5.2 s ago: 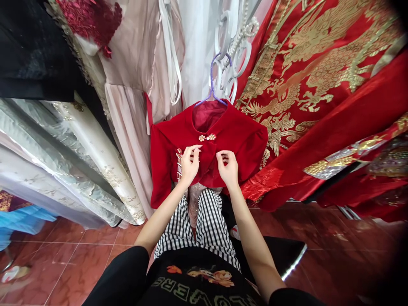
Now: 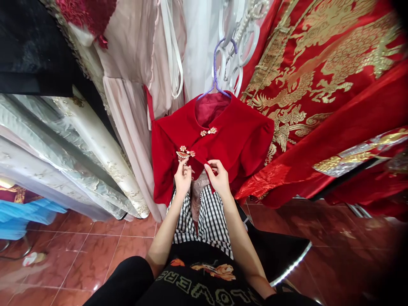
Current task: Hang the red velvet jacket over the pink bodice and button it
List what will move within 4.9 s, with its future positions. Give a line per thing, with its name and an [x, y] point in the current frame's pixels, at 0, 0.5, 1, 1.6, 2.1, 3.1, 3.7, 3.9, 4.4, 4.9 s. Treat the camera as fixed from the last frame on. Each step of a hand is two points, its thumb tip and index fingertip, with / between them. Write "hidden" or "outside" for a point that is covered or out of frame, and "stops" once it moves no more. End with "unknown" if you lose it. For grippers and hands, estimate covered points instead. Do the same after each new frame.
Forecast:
left hand: [190, 167]/[188, 159] [190, 170]/[184, 158] [184, 170]/[171, 161] [189, 169]/[177, 161] [191, 169]/[190, 169] [194, 171]/[191, 168] [195, 171]/[193, 170] [195, 171]/[194, 170] [169, 168]/[168, 169] [195, 174]/[196, 167]
right hand: [206, 164]/[207, 163] [202, 171]/[205, 170] [202, 172]/[205, 168] [194, 169]/[199, 165] [193, 168]/[196, 165] [197, 169]/[197, 167] [195, 169]/[196, 165] [196, 169]/[197, 164] [220, 171]/[222, 167] [203, 170]/[203, 166]

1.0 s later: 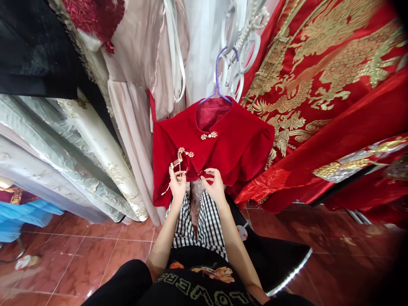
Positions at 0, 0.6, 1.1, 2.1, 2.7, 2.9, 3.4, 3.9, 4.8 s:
left hand: [185, 173]/[171, 164] [190, 172]/[177, 164] [191, 172]/[190, 172] [195, 174]/[191, 171] [196, 174]/[193, 173] [196, 174]/[194, 173] [170, 171]/[168, 172] [196, 177]/[196, 170] [195, 175]/[194, 173]
right hand: [202, 175]/[205, 171] [194, 172]/[199, 168] [193, 171]/[197, 168] [197, 172]/[197, 170] [195, 172]/[196, 168] [196, 172]/[197, 167] [220, 174]/[222, 171] [203, 174]/[204, 169] [199, 174]/[199, 171]

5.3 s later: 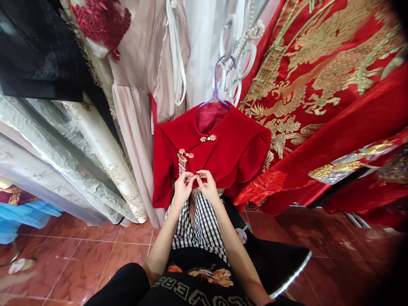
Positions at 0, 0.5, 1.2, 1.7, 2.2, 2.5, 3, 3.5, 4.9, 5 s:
red velvet jacket: [210, 153] [209, 153] [210, 152] [210, 152] [212, 155] [211, 155] [203, 144] [200, 148] hidden hidden
pink embroidered bodice: [193, 204] [193, 204] [193, 204] [193, 204] [193, 204] [193, 204] [193, 204] [193, 204] [207, 168] [207, 168]
left hand: [194, 177]/[193, 176] [194, 177]/[193, 176] [188, 153]/[188, 151] [183, 156]/[182, 153] [213, 139]/[213, 140] [211, 136]/[213, 138] [197, 114]/[191, 106] [197, 106]/[195, 111] unknown
right hand: [197, 177]/[197, 173] [197, 176]/[196, 172] [198, 178]/[196, 178] [202, 180]/[199, 182] [208, 184]/[203, 185] [207, 185]/[204, 187] [196, 146]/[218, 141] [243, 122]/[273, 119] [241, 112]/[236, 120] [242, 112]/[236, 120]

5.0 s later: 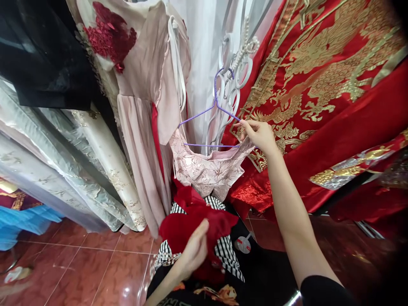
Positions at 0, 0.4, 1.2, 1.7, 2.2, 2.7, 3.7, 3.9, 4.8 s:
pink embroidered bodice: [207, 173] [210, 174] [211, 171] [207, 178] [215, 173] [216, 174] [216, 174] [214, 173] [204, 170]
right hand: [240, 121]/[236, 128] [244, 125]/[240, 132] [261, 128]/[253, 134] [263, 154]/[253, 155] [287, 141]/[280, 148] [287, 143]/[281, 150] [276, 130]/[271, 135] [260, 123]/[257, 129] [245, 126]/[241, 123]

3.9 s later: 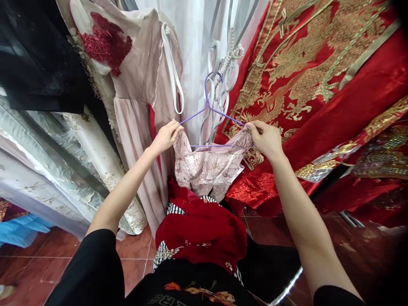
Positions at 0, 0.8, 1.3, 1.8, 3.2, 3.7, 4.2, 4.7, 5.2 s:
red velvet jacket: [201, 232] [201, 232] [201, 232] [201, 232] hidden [231, 175] [213, 139] [209, 136] [207, 133]
pink embroidered bodice: [207, 170] [198, 167] [197, 168] [207, 165] [202, 169] stops
left hand: [182, 127]/[177, 135] [138, 143]/[142, 143] [148, 136]/[150, 137] [214, 179]/[198, 162] [198, 111]/[196, 115] [207, 104]/[191, 120] [205, 114]/[198, 129] [195, 119]/[195, 113] [167, 118]/[167, 111]
right hand: [249, 122]/[246, 128] [235, 125]/[232, 123] [235, 125]/[231, 124] [239, 137]/[244, 121] unknown

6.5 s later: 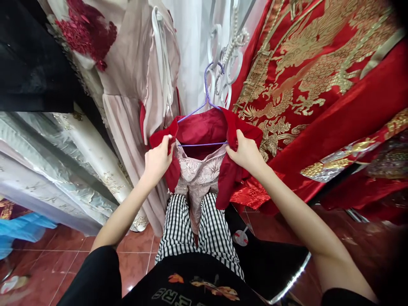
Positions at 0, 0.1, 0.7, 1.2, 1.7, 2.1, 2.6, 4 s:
red velvet jacket: [203, 136] [202, 136] [209, 154] [210, 156] [207, 161] [205, 158] [209, 161] [205, 162]
left hand: [171, 146]/[166, 136] [174, 140]/[170, 135] [187, 126]/[183, 116] [169, 158]/[169, 153] [153, 192]/[143, 200] [152, 179]/[148, 187] [202, 148]/[191, 142] [201, 149]/[198, 148]
right hand: [226, 143]/[230, 136] [229, 137]/[234, 130] [228, 131]/[233, 122] [247, 146]/[249, 149] [247, 186]/[253, 198] [259, 179]/[262, 177] [219, 151]/[222, 141] [208, 149]/[207, 146]

